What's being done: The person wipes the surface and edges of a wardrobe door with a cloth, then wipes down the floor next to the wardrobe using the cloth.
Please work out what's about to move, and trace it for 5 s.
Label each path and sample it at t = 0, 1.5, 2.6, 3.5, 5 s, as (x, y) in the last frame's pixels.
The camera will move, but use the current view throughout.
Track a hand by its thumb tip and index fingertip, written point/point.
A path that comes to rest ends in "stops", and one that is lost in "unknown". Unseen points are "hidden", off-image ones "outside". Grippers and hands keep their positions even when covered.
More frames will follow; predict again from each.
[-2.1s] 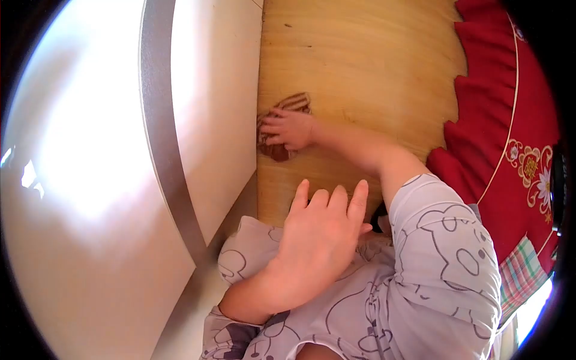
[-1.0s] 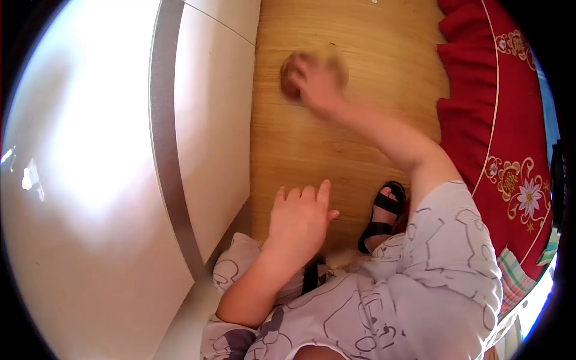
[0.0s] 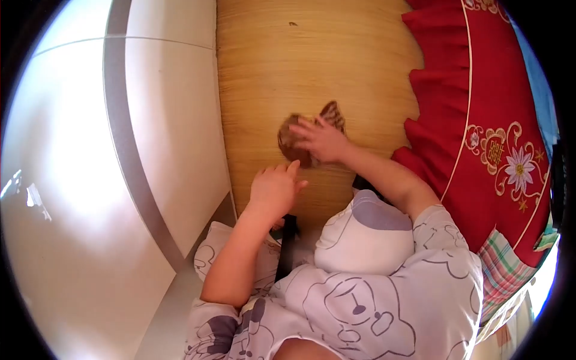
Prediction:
brown striped cloth: (308, 137) (346, 80) (381, 57) (376, 26) (417, 24)
left hand: (302, 182)/(294, 162) (280, 170)/(254, 139) (282, 168)/(255, 139) (282, 168)/(256, 140) (287, 166)/(256, 139)
right hand: (312, 148)/(296, 137) (347, 97)/(339, 82) (379, 67)/(391, 56) (387, 30)/(394, 24) (400, 15)/(411, 16)

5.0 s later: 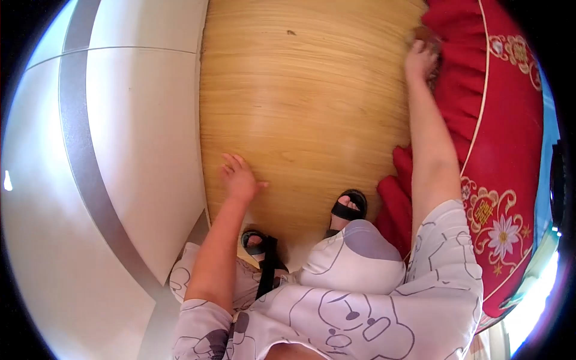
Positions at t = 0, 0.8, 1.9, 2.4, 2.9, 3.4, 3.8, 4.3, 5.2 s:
brown striped cloth: (427, 50) (280, 79) (242, 65) (294, 45) (338, 103) (287, 142) (284, 164) (276, 148) (280, 134)
left hand: (265, 185)/(234, 154) (275, 155)/(230, 129) (277, 158)/(230, 129) (277, 156)/(231, 128) (272, 151)/(234, 126) (239, 143)/(245, 130) (240, 144)/(260, 140) (207, 148)/(218, 135) (225, 162)/(229, 158)
right hand: (411, 38)/(422, 41) (273, 108)/(260, 91) (248, 83)/(239, 78) (300, 61)/(292, 50) (362, 88)/(337, 80) (337, 111)/(293, 112) (358, 99)/(310, 106) (337, 138)/(326, 109) (323, 172)/(311, 162)

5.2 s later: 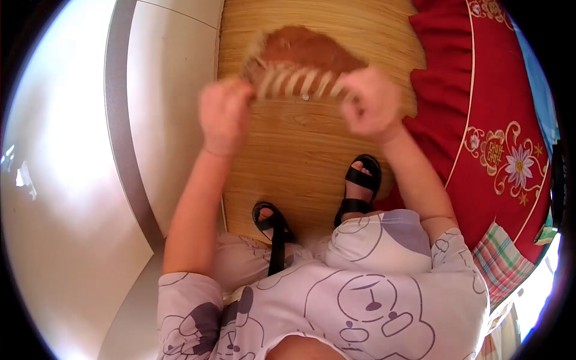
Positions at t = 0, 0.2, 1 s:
brown striped cloth: (301, 66) (300, 103) (294, 95)
left hand: (247, 99)/(253, 89) (263, 152)/(271, 132) (311, 123)/(282, 100)
right hand: (341, 102)/(330, 84) (305, 159)/(291, 136) (298, 125)/(285, 100)

